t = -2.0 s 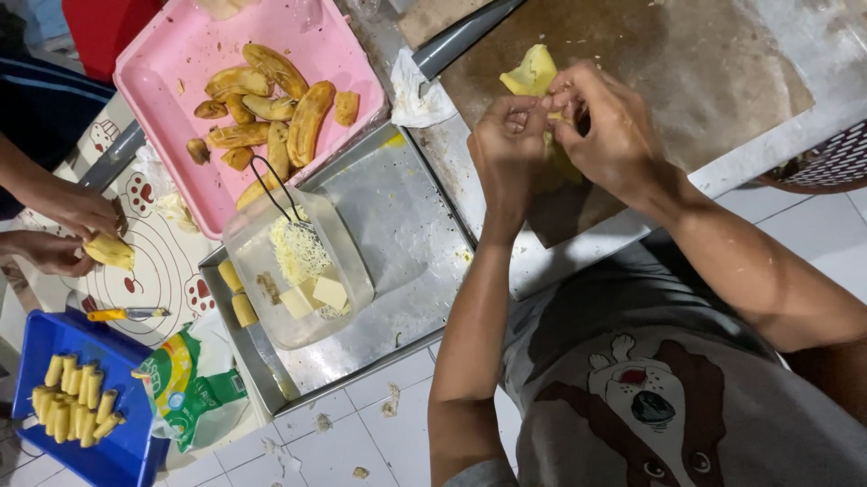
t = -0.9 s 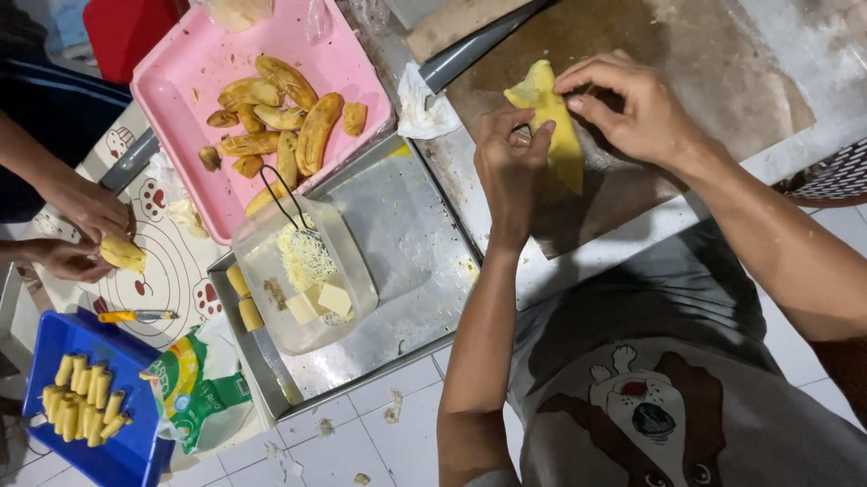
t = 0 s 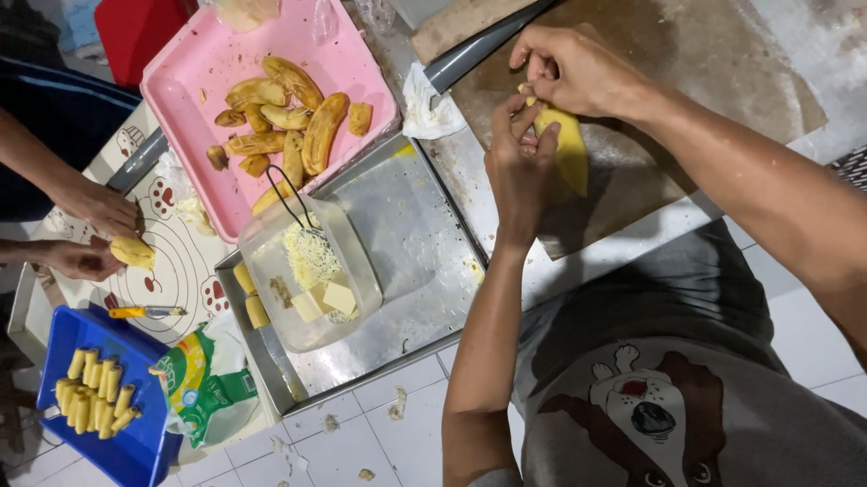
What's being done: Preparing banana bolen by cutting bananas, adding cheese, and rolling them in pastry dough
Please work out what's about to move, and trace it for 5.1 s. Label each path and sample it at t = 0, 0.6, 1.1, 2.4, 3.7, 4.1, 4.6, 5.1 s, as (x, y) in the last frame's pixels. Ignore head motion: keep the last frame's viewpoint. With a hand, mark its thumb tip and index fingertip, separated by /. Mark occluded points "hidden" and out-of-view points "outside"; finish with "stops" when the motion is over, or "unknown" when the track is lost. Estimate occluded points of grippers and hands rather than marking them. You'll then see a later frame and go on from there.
yellow pastry dough with banana filling: (562, 139) (563, 134) (563, 129) (562, 126) (564, 123) (565, 120) (562, 118) (568, 126)
left hand: (555, 133)/(527, 97) (557, 133)/(541, 109) (558, 128)/(548, 108) (555, 122)/(545, 114) (552, 154)/(551, 113) (559, 158)/(550, 124) (568, 146)/(557, 125) (557, 148)/(565, 123)
right hand: (535, 89)/(516, 69) (544, 83)/(532, 65) (576, 95)/(541, 92) (584, 163)/(585, 162) (589, 157)/(590, 159) (579, 163)/(585, 160) (583, 170)/(586, 174) (594, 126)/(571, 109)

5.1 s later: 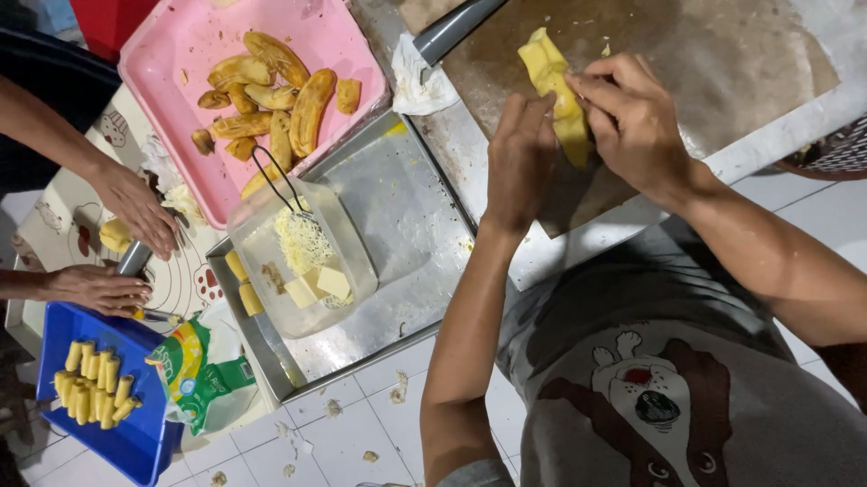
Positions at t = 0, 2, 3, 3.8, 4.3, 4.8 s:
yellow pastry dough with banana filling: (561, 97) (538, 134) (530, 113) (530, 113) (538, 110) (538, 99)
long gray pipe rolling pin: (458, 26) (672, 13) (678, 95) (716, 71) (644, 17) (633, 8)
left hand: (550, 122)/(558, 95) (547, 110)/(556, 87) (539, 109)/(549, 89) (531, 120)/(546, 87) (554, 135)/(551, 92) (557, 138)/(555, 94)
right hand: (589, 97)/(564, 79) (654, 42)/(659, 24) (649, 146)/(604, 124) (686, 104)/(671, 70) (604, 58)/(554, 44) (562, 62)/(529, 29)

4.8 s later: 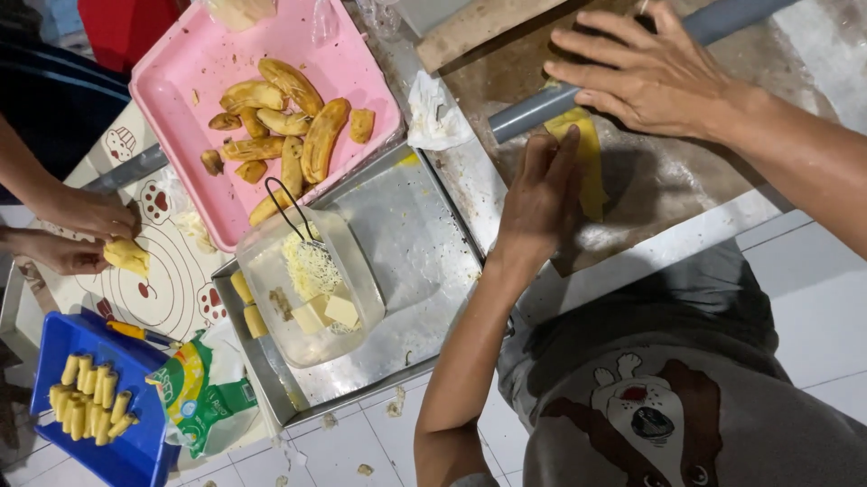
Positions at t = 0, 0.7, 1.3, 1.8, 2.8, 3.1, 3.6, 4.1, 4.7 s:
long gray pipe rolling pin: (653, 54) (626, 28) (684, 102) (703, 124) (701, 159) (701, 143) (663, 156) (662, 138) (682, 148)
left hand: (577, 172)/(577, 131) (556, 173)/(561, 134) (508, 144)/(511, 103) (523, 130)/(537, 70) (571, 228)/(562, 192) (572, 231)/(563, 196) (574, 231)/(561, 194) (570, 231)/(569, 201) (585, 229)/(609, 192)
right hand: (584, 101)/(553, 69) (605, 66)/(558, 21) (652, 119)/(617, 93) (660, 156)/(610, 143) (668, 207)/(633, 200) (662, 176)/(624, 152) (682, 158)/(626, 146) (662, 156)/(634, 146) (681, 151)/(651, 144)

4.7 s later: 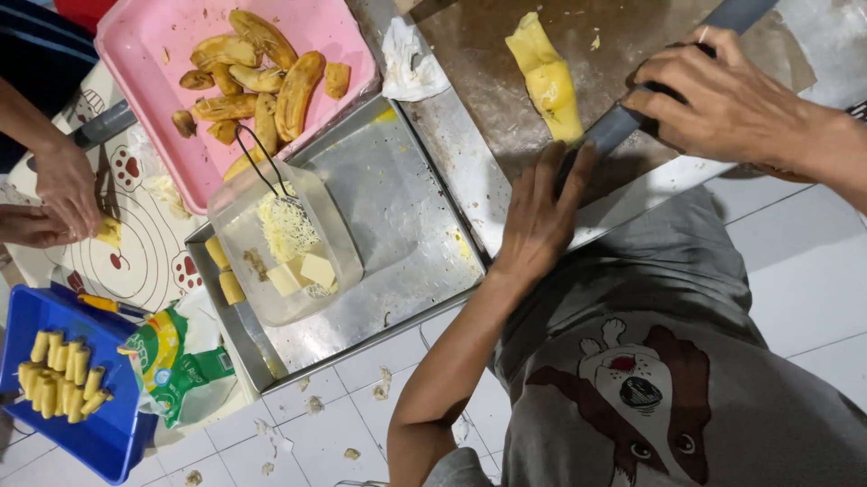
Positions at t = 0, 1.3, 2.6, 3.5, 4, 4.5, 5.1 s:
yellow pastry dough with banana filling: (550, 85) (543, 89) (548, 71) (559, 57) (554, 72) stops
long gray pipe rolling pin: (660, 84) (507, 18) stops
left hand: (567, 189)/(590, 146) (571, 178)/(568, 142) (542, 89)/(539, 79) (551, 94)/(546, 68) (577, 111)/(545, 65) (549, 126)/(521, 78) (568, 132)/(539, 67)
right hand: (663, 104)/(633, 98) (596, 189)/(585, 156) (572, 70)/(564, 60) (569, 72)/(571, 66) (586, 61)/(557, 62) (577, 96)/(551, 60) (571, 121)/(539, 65)

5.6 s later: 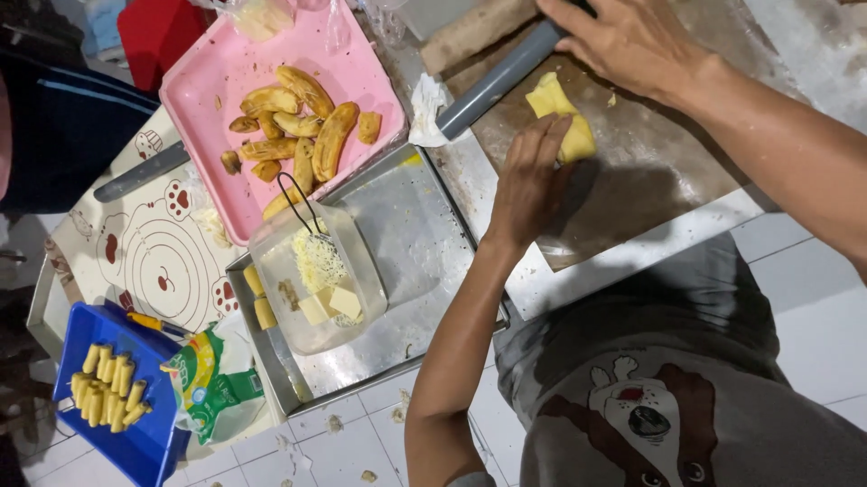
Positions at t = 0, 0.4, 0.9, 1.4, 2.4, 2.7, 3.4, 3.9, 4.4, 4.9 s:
yellow pastry dough with banana filling: (565, 122) (564, 121) (566, 116) (560, 103) (544, 89) (543, 92) (538, 79) (538, 79) (539, 118) (528, 159)
long gray pipe rolling pin: (531, 51) (496, 51) stops
left hand: (575, 161)/(568, 116) (572, 159)/(558, 108) (570, 159)/(556, 105) (566, 126)/(548, 93) (535, 91)/(504, 62) (527, 89)/(515, 81) (518, 117)/(538, 109) (536, 85)/(536, 76) (534, 129)/(542, 103) (515, 158)/(526, 143)
right hand: (567, 36)/outside (596, 160)/(565, 106) (585, 143)/(561, 105) (582, 130)/(547, 94) (569, 114)/(536, 56) (571, 112)/(531, 63) (556, 98)/(522, 53) (551, 123)/(536, 40) (548, 170)/(497, 81) (523, 194)/(485, 146)

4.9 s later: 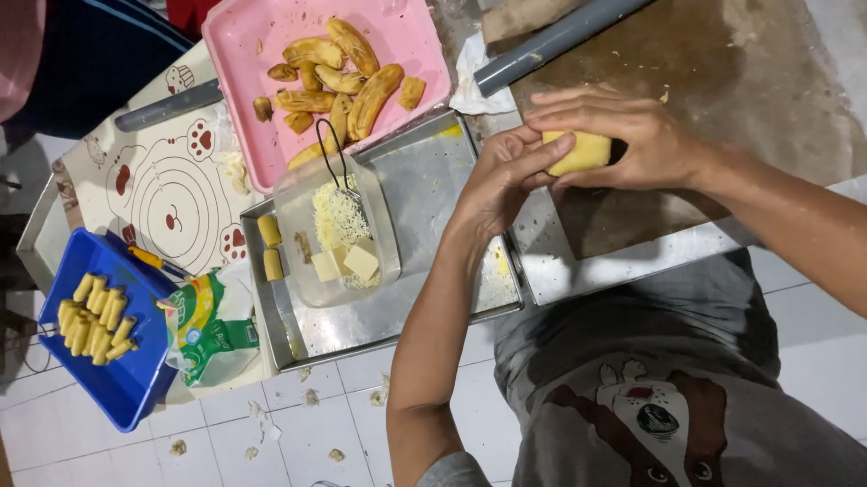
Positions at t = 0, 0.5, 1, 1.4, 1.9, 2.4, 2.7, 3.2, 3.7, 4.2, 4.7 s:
yellow pastry dough with banana filling: (577, 152) (571, 137) (556, 144) (557, 158) (539, 160) (536, 145) (531, 146) (520, 150) (491, 148) (473, 140) (416, 144)
left hand: (567, 147)/(577, 137) (532, 134)/(561, 117) (533, 139)/(546, 119) (549, 166)/(555, 135) (513, 135)/(536, 126) (523, 162)/(526, 127) (520, 164)/(516, 125) (517, 166)/(517, 137) (487, 157)/(494, 136) (472, 154)/(465, 137) (413, 157)/(410, 142)
right hand: (563, 187)/(538, 131) (546, 170)/(538, 100) (547, 189)/(528, 111) (547, 196)/(530, 138) (545, 208)/(509, 129) (551, 173)/(530, 127) (547, 180)/(516, 131) (527, 177)/(498, 135) (502, 199)/(460, 102) (490, 140)/(471, 107) (443, 135)/(416, 97)

